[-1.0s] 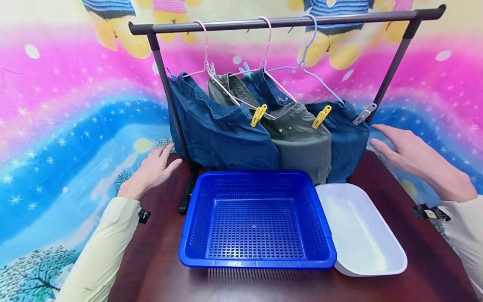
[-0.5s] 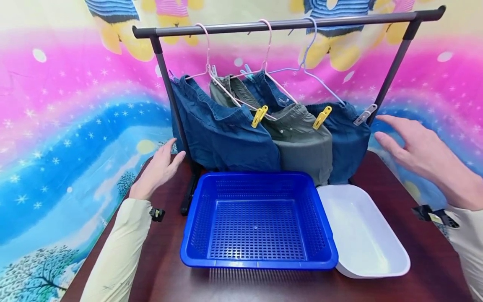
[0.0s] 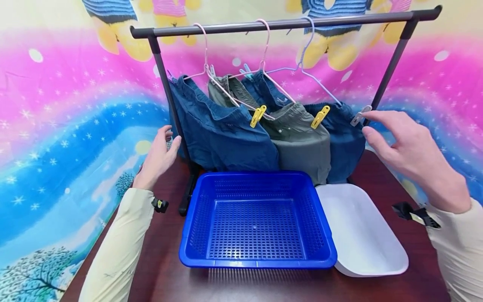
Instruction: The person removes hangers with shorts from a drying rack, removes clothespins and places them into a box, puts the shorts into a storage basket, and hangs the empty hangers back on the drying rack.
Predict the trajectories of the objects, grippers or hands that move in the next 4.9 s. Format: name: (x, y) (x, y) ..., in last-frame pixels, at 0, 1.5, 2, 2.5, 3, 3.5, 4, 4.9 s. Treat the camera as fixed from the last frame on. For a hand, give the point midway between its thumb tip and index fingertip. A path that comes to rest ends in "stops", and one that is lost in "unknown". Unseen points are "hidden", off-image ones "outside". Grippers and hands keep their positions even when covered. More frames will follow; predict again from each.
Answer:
teal blue shorts: (223, 136) (223, 136) (223, 136) (222, 137) (222, 136) (224, 135) (232, 133) (243, 126)
pink wire hanger: (207, 71) (207, 71) (207, 71) (207, 71) (206, 71) (205, 71) (205, 70) (219, 60)
yellow clothespin: (258, 116) (258, 116) (258, 116) (257, 116) (257, 117) (265, 107) (277, 94) (301, 79)
purple clothespin: (170, 75) (170, 75) (170, 75) (170, 75) (169, 76) (158, 87) (164, 96) (182, 90)
left hand: (176, 129) (175, 116) stops
right hand: (367, 123) (276, 132) (267, 128) (262, 132) (259, 134) (270, 122) (283, 109) (307, 94)

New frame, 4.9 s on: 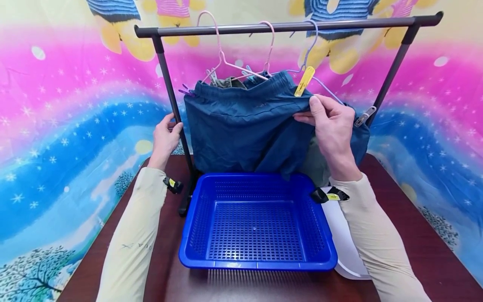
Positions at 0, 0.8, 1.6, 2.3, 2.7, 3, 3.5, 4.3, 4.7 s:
teal blue shorts: (245, 128) (250, 134) (254, 148) (252, 161) (252, 168) (252, 170) (251, 173) (254, 177) (254, 180)
pink wire hanger: (223, 61) (224, 68) (224, 93) (229, 113) (233, 122) (238, 124) (243, 123) (253, 127) (254, 134)
yellow clothespin: (304, 81) (322, 85) (329, 108) (327, 132) (329, 141) (329, 144) (327, 146) (329, 151) (330, 154)
purple clothespin: (186, 91) (180, 99) (179, 120) (170, 140) (165, 149) (166, 150) (167, 151) (178, 155) (183, 162)
left hand: (181, 116) (181, 117) (182, 125) (175, 143) (172, 152) (172, 154) (172, 155) (184, 162) (186, 168)
right hand: (310, 96) (330, 100) (337, 121) (334, 143) (336, 154) (335, 158) (333, 159) (330, 163) (330, 167)

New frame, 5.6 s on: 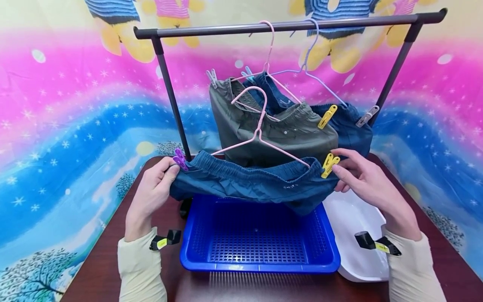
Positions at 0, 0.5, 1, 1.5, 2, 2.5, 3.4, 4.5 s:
teal blue shorts: (253, 186) (251, 188) (249, 189) (249, 188) (250, 186) (244, 188) stops
pink wire hanger: (258, 138) (257, 140) (255, 142) (252, 140) (248, 138) (251, 142) (250, 141) (251, 145)
yellow clothespin: (330, 165) (326, 171) (326, 175) (328, 173) (333, 172) (336, 168) (334, 183) (345, 201)
right hand: (335, 161) (333, 169) (336, 173) (340, 175) (348, 172) (350, 171) (346, 187) (350, 201)

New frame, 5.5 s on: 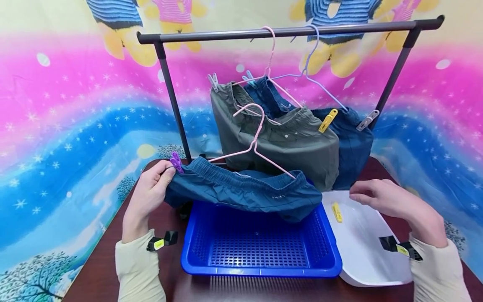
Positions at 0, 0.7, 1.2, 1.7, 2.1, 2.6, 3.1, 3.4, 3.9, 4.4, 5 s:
teal blue shorts: (244, 195) (245, 195) (245, 195) (245, 195) (241, 198) (237, 206) (236, 208) (237, 206) (238, 205) stops
pink wire hanger: (253, 149) (255, 150) (256, 150) (256, 150) (259, 145) (261, 149) (265, 151) (267, 153) stops
left hand: (175, 172) (178, 172) (178, 172) (178, 172) (178, 171) (179, 172) (183, 172) stops
right hand: (352, 199) (335, 187) (298, 175) (262, 172) (231, 178) (198, 176) (187, 174) (185, 170) (182, 172) (183, 172) (186, 168)

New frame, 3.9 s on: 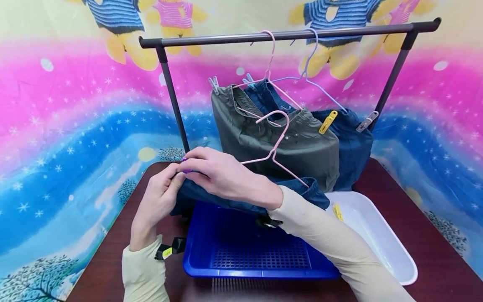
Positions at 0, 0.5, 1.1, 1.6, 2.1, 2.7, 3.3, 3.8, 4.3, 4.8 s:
teal blue shorts: (240, 206) (240, 206) (243, 205) (243, 203) (247, 198) stops
pink wire hanger: (272, 157) (273, 157) (271, 156) (272, 151) (276, 140) (269, 155) stops
purple clothespin: (186, 165) (185, 164) (187, 158) (199, 158) (226, 164) (265, 167) (302, 170) (323, 179) (337, 201) (350, 219)
right hand: (185, 174) (186, 174) (189, 170) (206, 170) (237, 173) (278, 179) (312, 182) (334, 188) (340, 203) (348, 218)

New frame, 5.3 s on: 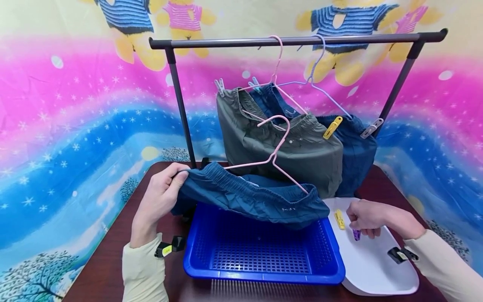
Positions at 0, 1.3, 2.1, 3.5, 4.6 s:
teal blue shorts: (251, 200) (252, 200) (252, 201) (253, 199) (263, 195)
purple clothespin: (356, 233) (343, 233) stops
left hand: (190, 173) (191, 174) (191, 174) (188, 173) (200, 178)
right hand: (354, 230) (355, 221) (347, 207) (322, 202) (342, 182)

